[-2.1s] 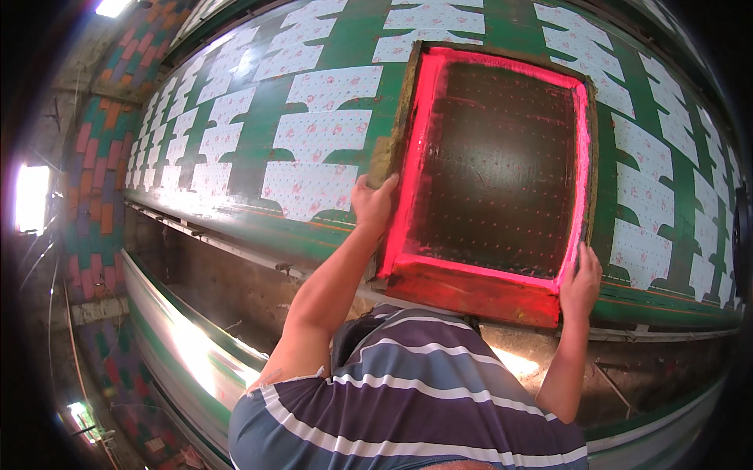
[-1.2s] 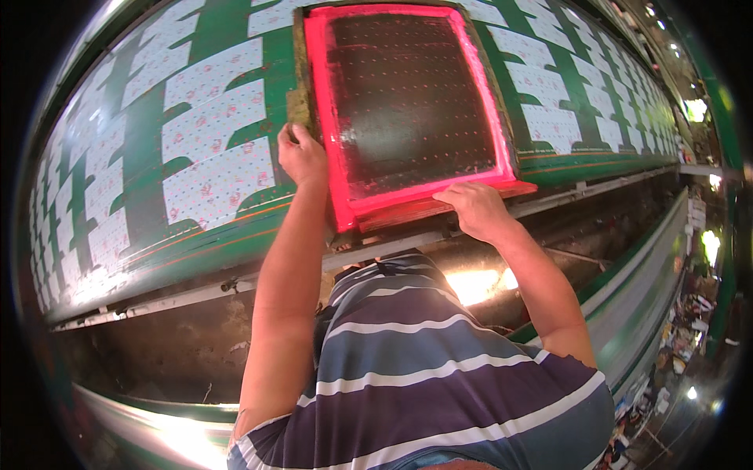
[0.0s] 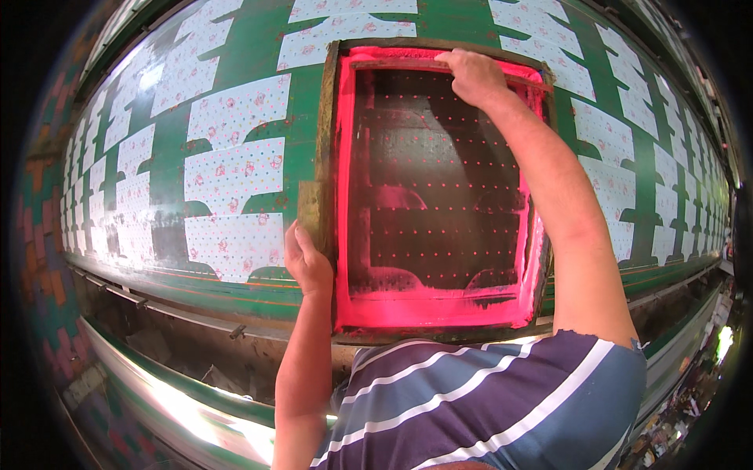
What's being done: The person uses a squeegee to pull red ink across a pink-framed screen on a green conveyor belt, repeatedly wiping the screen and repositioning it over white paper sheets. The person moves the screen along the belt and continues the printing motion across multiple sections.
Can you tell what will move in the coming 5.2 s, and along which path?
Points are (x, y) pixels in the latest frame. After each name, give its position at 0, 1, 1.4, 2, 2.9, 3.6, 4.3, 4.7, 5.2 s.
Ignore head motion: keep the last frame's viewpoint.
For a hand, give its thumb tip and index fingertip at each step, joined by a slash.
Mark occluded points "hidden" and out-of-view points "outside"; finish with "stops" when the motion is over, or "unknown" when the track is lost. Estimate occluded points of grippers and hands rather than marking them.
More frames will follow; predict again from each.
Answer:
wooden printing screen with pink border: (435, 188) (438, 203) (450, 203) (431, 179) (455, 202) (575, 203) (605, 208) (598, 202) (609, 211)
red ink-stained wooden squeegee: (452, 70) (456, 233) (451, 314) (437, 331) (451, 332) (574, 307) (594, 305) (593, 303) (598, 291)
left hand: (298, 226)/(302, 217) (304, 203)/(302, 196) (336, 199)/(306, 189) (310, 198)/(292, 196) (308, 211)/(300, 204) (475, 205)/(464, 199) (546, 220)/(531, 214) (541, 217)/(522, 217) (555, 210)/(527, 201)
right hand: (463, 72)/(440, 59) (463, 229)/(447, 217) (451, 309)/(442, 298) (481, 313)/(492, 299) (544, 271)/(551, 253) (614, 253)/(619, 245) (630, 258)/(634, 250) (610, 301)/(617, 282) (608, 295)/(600, 287)

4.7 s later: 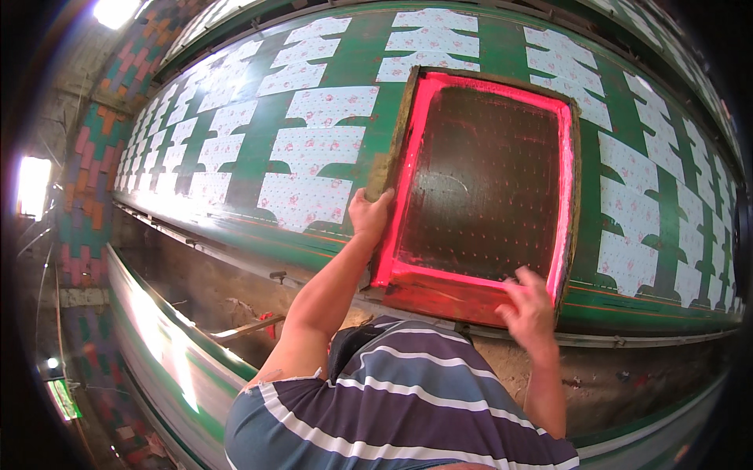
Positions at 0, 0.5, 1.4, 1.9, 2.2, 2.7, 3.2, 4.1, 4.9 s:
wooden printing screen with pink border: (485, 188) (484, 189) (481, 197) (484, 189) (483, 187) (484, 193) (488, 198) (489, 203) (494, 195)
red ink-stained wooden squeegee: (459, 298) (479, 291) (489, 217) (503, 111) (503, 95) (501, 128) (488, 255) (471, 307) (477, 306)
left hand: (389, 190)/(377, 191) (405, 183)/(387, 180) (381, 186)/(375, 180) (372, 192)/(368, 189) (370, 195)/(368, 194) (369, 191)/(369, 190) (385, 178)/(371, 171) (381, 186)/(369, 186) (383, 188)/(376, 184)
right hand: (500, 310)/(508, 283) (487, 295)/(473, 281) (490, 222)/(478, 206) (505, 114)/(491, 104) (511, 98)/(493, 88) (506, 132)/(492, 122) (488, 254)/(475, 243) (551, 276)/(566, 259) (568, 265)/(578, 252)

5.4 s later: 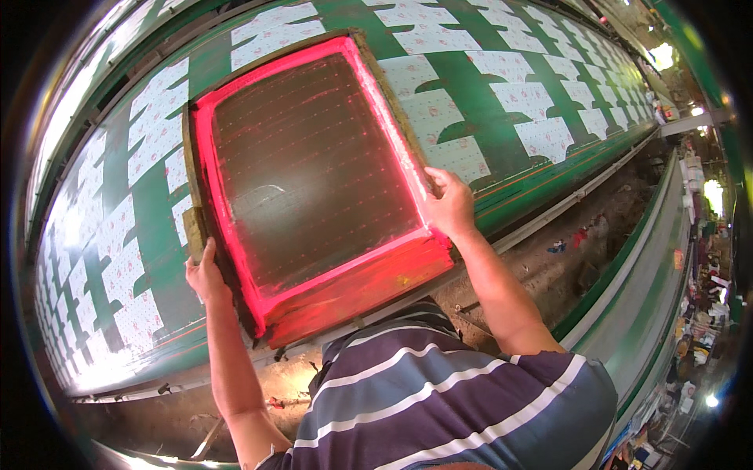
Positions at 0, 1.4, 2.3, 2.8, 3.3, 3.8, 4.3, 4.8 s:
wooden printing screen with pink border: (315, 182) (404, 156) (415, 150) (413, 152) (406, 146) (405, 143) (405, 145) (412, 150)
red ink-stained wooden squeegee: (362, 294) (459, 252) (464, 230) (465, 238) (424, 158) (377, 68) (380, 62) (428, 156)
left hand: (210, 239)/(205, 238) (320, 200)/(310, 208) (328, 191)/(313, 194) (338, 181)/(312, 188) (313, 194)/(303, 199) (308, 208)/(305, 212) (309, 210)/(307, 215) (307, 192)/(302, 199)
right hand: (426, 190)/(428, 170) (444, 149)/(449, 121) (480, 235)/(464, 225) (479, 234)/(460, 229) (432, 158)/(416, 151) (383, 65)/(366, 65) (383, 64)/(369, 59) (432, 155)/(418, 153)

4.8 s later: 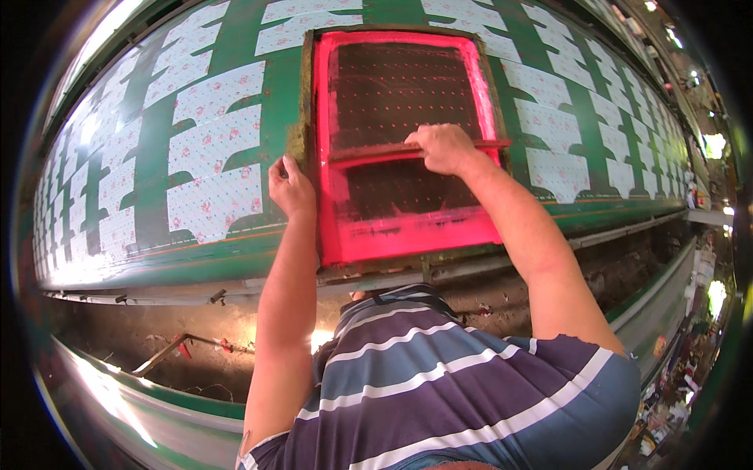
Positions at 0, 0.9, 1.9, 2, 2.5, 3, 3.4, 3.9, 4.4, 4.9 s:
wooden printing screen with pink border: (406, 141) (402, 140) (417, 139) (424, 136) (502, 133) (546, 145) (556, 142) (549, 143) (553, 152) (552, 149)
red ink-stained wooden squeegee: (420, 152) (425, 252) (427, 254) (431, 253) (511, 232) (557, 232) (563, 231) (573, 220) (570, 226) (563, 185)
left hand: (287, 154)/(284, 159) (295, 152)/(278, 159) (292, 163)/(285, 162) (290, 160)/(284, 159) (397, 134)/(387, 133) (486, 151)/(474, 148) (497, 150)/(482, 154) (497, 146)/(475, 151) (499, 137)/(472, 133) (494, 141)/(471, 139)
right hand: (424, 152)/(411, 145) (444, 247)/(447, 228) (509, 191)/(512, 171) (513, 186)/(515, 168) (561, 181)/(565, 167) (590, 188)/(594, 177) (594, 192)/(598, 178) (581, 227)/(574, 217) (574, 229)/(565, 220) (565, 186)/(557, 175)

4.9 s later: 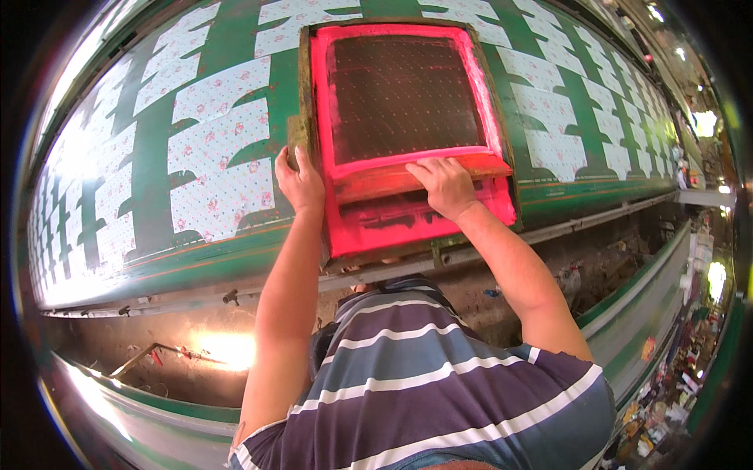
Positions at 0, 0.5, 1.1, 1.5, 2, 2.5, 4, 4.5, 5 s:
wooden printing screen with pink border: (406, 132) (401, 125) (401, 124) (402, 129) (406, 137) (405, 130) (460, 119) (531, 124) (546, 125)
red ink-stained wooden squeegee: (424, 177) (401, 63) (398, 39) (411, 98) (434, 211) (439, 236) (476, 225) (550, 214) (560, 213)
left hand: (299, 146)/(285, 148) (291, 161)/(279, 162) (290, 164)/(279, 167) (290, 153)/(281, 157) (309, 142)/(278, 143) (302, 142)/(283, 150) (331, 129)/(323, 128) (464, 132)/(454, 129) (492, 136)/(480, 135)
right hand: (428, 178)/(412, 166) (400, 60)/(388, 56) (402, 37)/(386, 34) (417, 96)/(401, 93) (438, 213)/(420, 208) (434, 255)/(435, 227) (546, 179)/(538, 178) (584, 181)/(577, 180) (595, 184)/(588, 181)

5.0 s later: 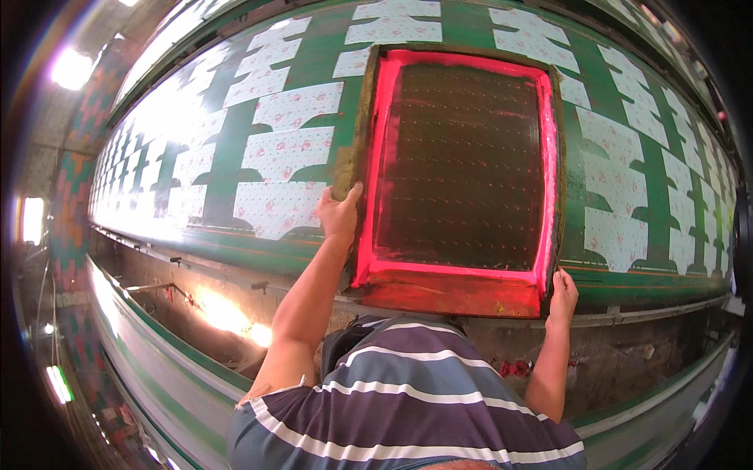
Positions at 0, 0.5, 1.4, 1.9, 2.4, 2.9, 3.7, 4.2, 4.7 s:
wooden printing screen with pink border: (464, 174) (465, 178) (453, 175) (455, 176) (459, 169) (452, 175) (456, 182) (459, 192) (460, 185)
red ink-stained wooden squeegee: (453, 296) (454, 289) (458, 265) (474, 131) (477, 83) (477, 121) (455, 285) (455, 288) (449, 293)
left hand: (357, 185)/(349, 183) (375, 180)/(361, 183) (352, 176)/(353, 173) (336, 187)/(338, 182) (338, 191)/(340, 188) (348, 182)/(347, 180) (376, 172)/(350, 165) (364, 176)/(346, 182) (358, 180)/(342, 186)
right hand: (559, 272)/(555, 265) (477, 306)/(467, 290) (464, 268)/(450, 249) (473, 131)/(460, 122) (483, 80)/(467, 72) (487, 120)/(471, 114) (448, 297)/(452, 273) (537, 272)/(542, 256) (551, 264)/(552, 253)

